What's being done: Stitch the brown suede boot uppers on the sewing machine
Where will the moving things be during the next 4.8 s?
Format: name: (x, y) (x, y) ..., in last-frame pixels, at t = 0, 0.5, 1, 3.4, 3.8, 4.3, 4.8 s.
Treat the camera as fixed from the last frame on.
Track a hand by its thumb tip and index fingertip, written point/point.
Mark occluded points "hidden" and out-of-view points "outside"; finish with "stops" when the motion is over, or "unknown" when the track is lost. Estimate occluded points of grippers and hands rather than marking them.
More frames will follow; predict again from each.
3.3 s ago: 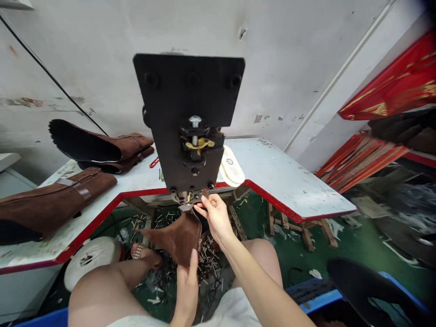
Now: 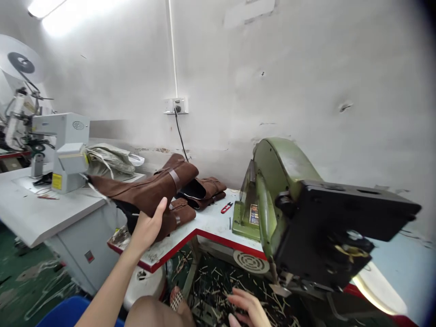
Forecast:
brown suede boot upper: (151, 189) (156, 210) (157, 212) hidden (175, 207) stops
left hand: (163, 203)/(162, 197) (173, 223)/(172, 218) (140, 205)/(121, 202) unknown

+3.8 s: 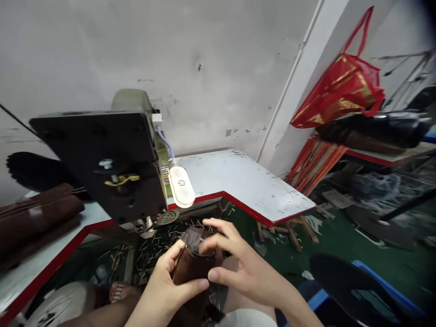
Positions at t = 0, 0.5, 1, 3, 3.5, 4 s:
brown suede boot upper: (194, 262) (172, 260) (160, 257) (172, 258) (139, 271) (121, 286)
left hand: (206, 271)/(198, 253) (156, 238)/(148, 264) (137, 244)/(128, 269) (148, 236)/(145, 256) (121, 242)/(122, 243) (143, 238)/(144, 227)
right hand: (206, 270)/(204, 246) (185, 232)/(191, 239) (166, 230)/(170, 230) (185, 210)/(192, 215) (161, 224)/(166, 230) (158, 234)/(156, 236)

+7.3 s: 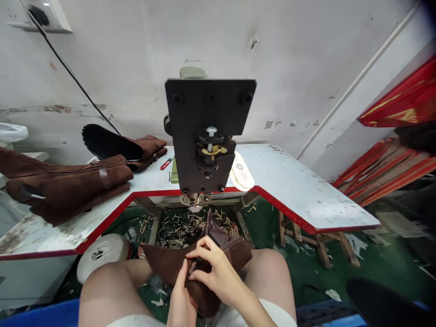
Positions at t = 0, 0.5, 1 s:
brown suede boot upper: (191, 268) (146, 299) outside
right hand: (190, 270)/(185, 260) (182, 227)/(180, 234) (39, 235)/(24, 221)

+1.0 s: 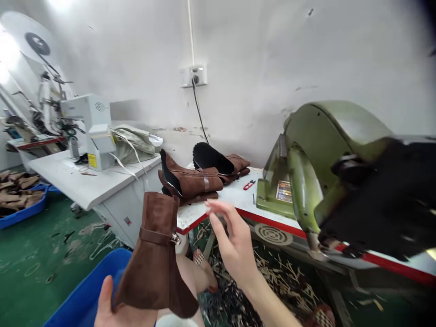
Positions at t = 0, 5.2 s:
brown suede boot upper: (155, 259) (168, 191)
right hand: (207, 217)/(201, 204) (202, 198)/(198, 180)

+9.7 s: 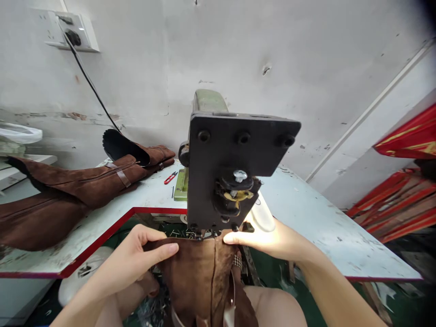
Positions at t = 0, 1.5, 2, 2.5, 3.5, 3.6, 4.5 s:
brown suede boot upper: (198, 282) (174, 284) (202, 287) (204, 280) (216, 279) (228, 283) (168, 293)
left hand: (181, 244)/(170, 268) (167, 231)/(156, 236) (202, 242)/(189, 263) (174, 249)/(164, 274) (209, 249)/(203, 279) (202, 247)/(200, 279) (184, 281)/(188, 271)
right hand: (226, 235)/(223, 217) (203, 245)/(207, 261) (207, 245)/(212, 245) (233, 243)/(241, 237) (202, 242)/(214, 232) (212, 260)/(222, 245) (184, 271)/(185, 258)

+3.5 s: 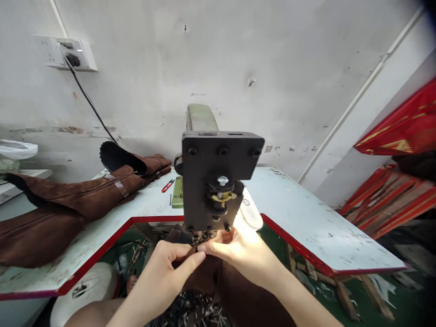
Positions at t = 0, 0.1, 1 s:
brown suede boot upper: (215, 277) (226, 280) (171, 301)
left hand: (207, 250)/(203, 280) (201, 249)/(200, 281) (186, 287)/(189, 277)
right hand: (200, 243)/(211, 233) (210, 259)/(219, 245) (186, 277)/(186, 264)

